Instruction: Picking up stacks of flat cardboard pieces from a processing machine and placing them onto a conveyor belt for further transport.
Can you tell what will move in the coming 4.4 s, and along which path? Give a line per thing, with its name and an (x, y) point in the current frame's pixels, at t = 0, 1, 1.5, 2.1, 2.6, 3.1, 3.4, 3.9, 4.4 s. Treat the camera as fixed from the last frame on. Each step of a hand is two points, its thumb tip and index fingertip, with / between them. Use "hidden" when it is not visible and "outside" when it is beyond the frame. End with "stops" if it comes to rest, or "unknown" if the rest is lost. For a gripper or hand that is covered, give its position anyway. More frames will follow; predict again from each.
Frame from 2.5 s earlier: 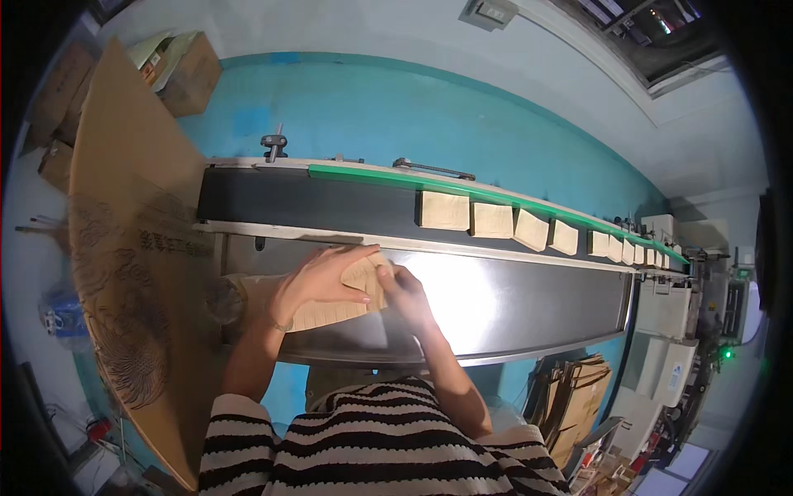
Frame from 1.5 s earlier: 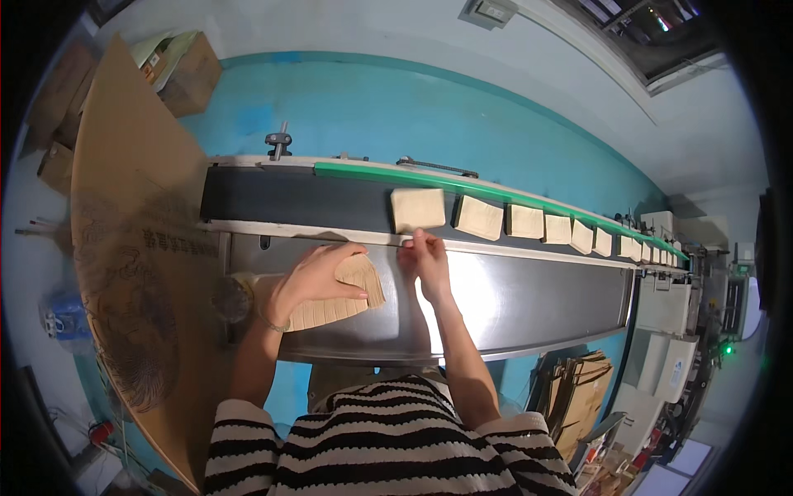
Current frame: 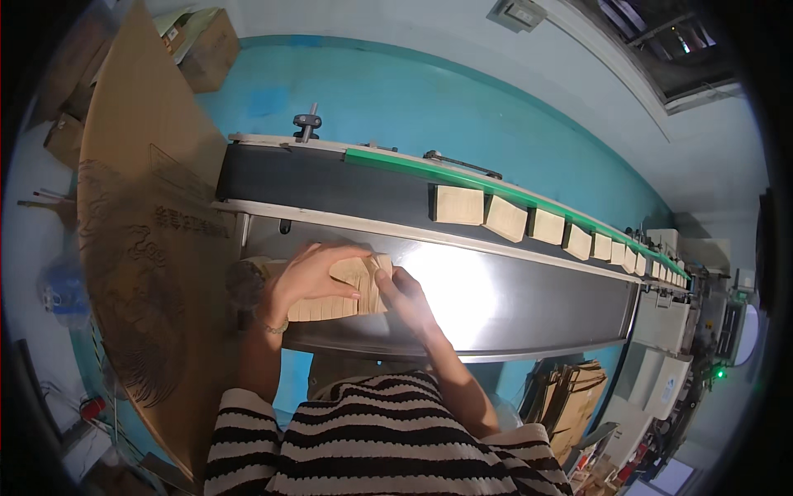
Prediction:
row of tan cardboard pieces: (332, 291) (313, 292) (331, 291) (360, 278) (383, 273) (354, 269) (369, 260) (366, 267) (376, 261)
left hand: (358, 295)/(365, 254) (280, 315)/(251, 309) (350, 306)/(295, 276) (385, 291)/(346, 251) (409, 288)/(369, 243) (380, 282)/(338, 242) (399, 283)/(361, 236) (392, 288)/(351, 241) (401, 283)/(358, 237)
right hand: (376, 273)/(376, 274) (346, 279)/(357, 267) (371, 284)/(371, 277) (466, 241)/(470, 237) (424, 264)/(414, 266) (434, 216)/(421, 222) (407, 251)/(402, 251) (402, 261)/(395, 267) (405, 259)/(404, 261)

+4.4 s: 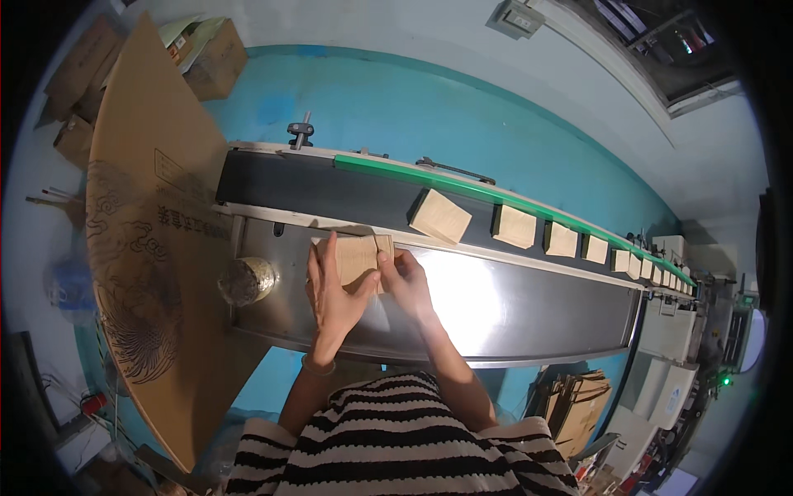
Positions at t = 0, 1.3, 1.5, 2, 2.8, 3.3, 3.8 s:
row of tan cardboard pieces: (353, 259) (372, 262) (379, 261) (401, 261) (389, 254) (371, 245) (421, 196)
small tan cardboard stack: hidden hidden hidden hidden hidden (385, 254) (462, 212)
left hand: (376, 280)/(333, 234) (388, 280)/(344, 243) (393, 280)/(350, 245) (418, 278)/(380, 240) (398, 271)/(374, 239) (370, 252)/(358, 234) (406, 219)/(418, 195)
right hand: (382, 257)/(384, 260) (427, 251)/(419, 254) (476, 237)/(475, 244) (428, 260)/(422, 260) (418, 237)/(415, 241) (392, 241)/(384, 245) (474, 234)/(468, 235)

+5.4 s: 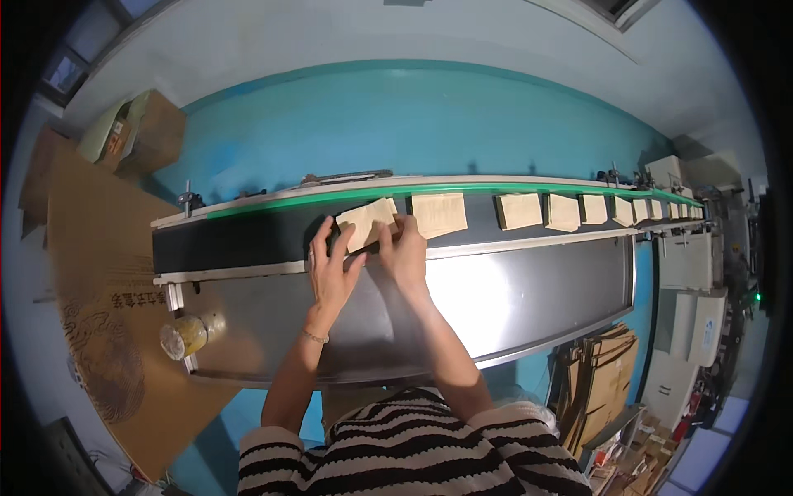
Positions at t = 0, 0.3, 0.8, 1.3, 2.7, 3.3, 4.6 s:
row of tan cardboard pieces: (367, 223) (418, 216) (479, 208) (491, 236) hidden hidden hidden
small tan cardboard stack: (439, 213) (484, 213) (519, 210) hidden hidden hidden hidden
left hand: (363, 254)/(353, 230) (401, 241)/(401, 222) (471, 234)/(471, 211) (350, 445)/(338, 436) outside outside outside
right hand: (385, 223)/(394, 221) (450, 218)/(464, 208) (538, 209)/(549, 202) (532, 262)/(525, 261) outside outside outside

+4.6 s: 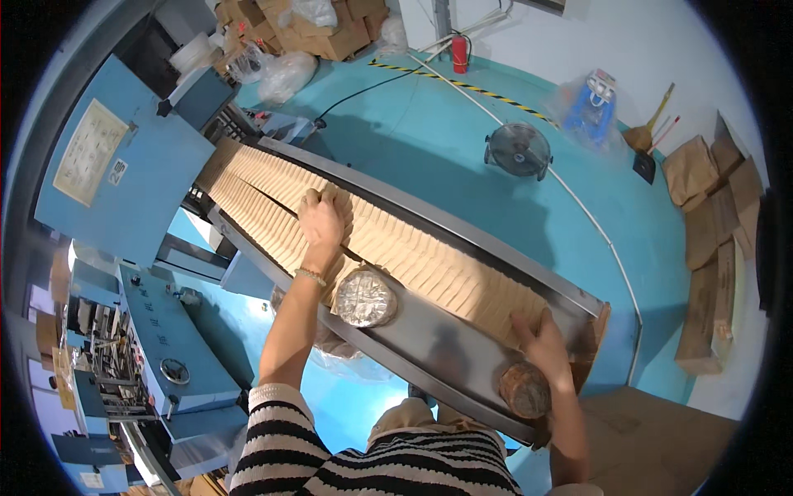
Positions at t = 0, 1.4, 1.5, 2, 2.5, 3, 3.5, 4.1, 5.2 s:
long row of tan cardboard pieces: (436, 273) (489, 266) (503, 274) outside outside outside outside outside outside
left hand: (335, 201)/(334, 193) (448, 290)/(463, 238) (453, 295)/(467, 246) outside outside outside unknown
right hand: (517, 315)/(530, 314) (549, 341)/(574, 310) (561, 361)/(579, 335) outside unknown

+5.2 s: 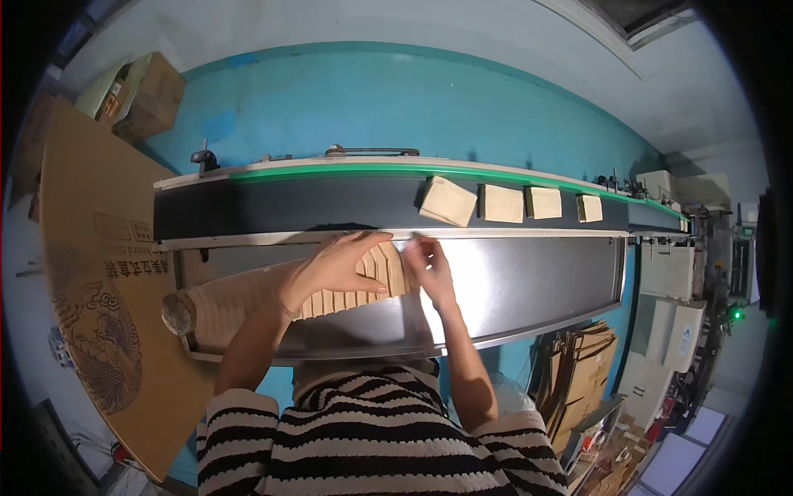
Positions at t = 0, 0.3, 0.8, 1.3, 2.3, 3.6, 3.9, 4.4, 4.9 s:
long row of tan cardboard pieces: (304, 291) (278, 293) (271, 294) (263, 297) (241, 298) (236, 299) (223, 302) (213, 305) (207, 301)
left hand: (381, 286)/(387, 239) (357, 291)/(364, 246) (348, 292)/(353, 246) (332, 300)/(338, 252) (298, 301)/(301, 255) (285, 294)/(286, 246) (274, 300)/(277, 244) (258, 307)/(260, 260) (233, 308)/(234, 264)
right hand: (405, 246)/(411, 244) (401, 252)/(401, 253) (397, 241)/(394, 245) (386, 244)/(383, 249) (341, 247)/(346, 247) (322, 244)/(330, 245) (306, 273)/(320, 266) (300, 267)/(312, 266) (268, 273)/(279, 274)

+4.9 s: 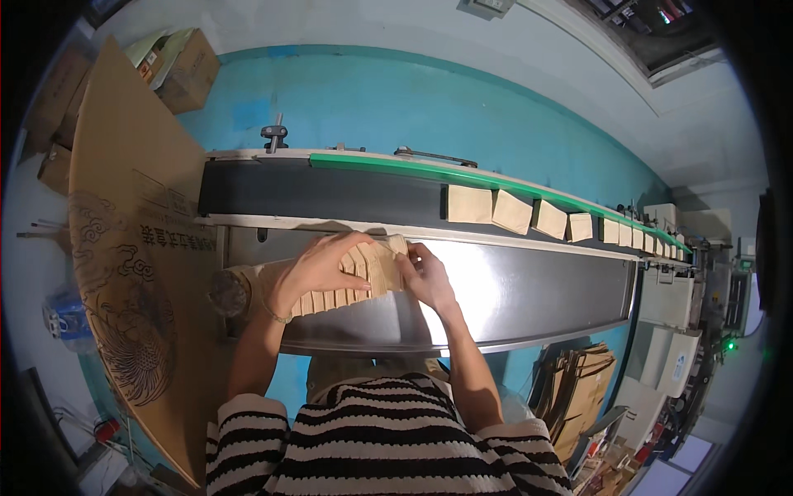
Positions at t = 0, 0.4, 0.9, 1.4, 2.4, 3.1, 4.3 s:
long row of tan cardboard pieces: (322, 283) (328, 284) (322, 286) (355, 275) (361, 286) (308, 294) (294, 298)
left hand: (368, 289)/(372, 244) (372, 289)/(376, 238) (371, 293)/(380, 240) (394, 275)/(393, 232) (392, 290)/(394, 234) (351, 288)/(345, 245) (278, 330)/(248, 327)
right hand: (399, 257)/(403, 260) (392, 252)/(402, 251) (374, 272)/(393, 257) (440, 219)/(433, 222) (413, 237)/(414, 239) (374, 264)/(377, 261) (345, 282)/(351, 275)

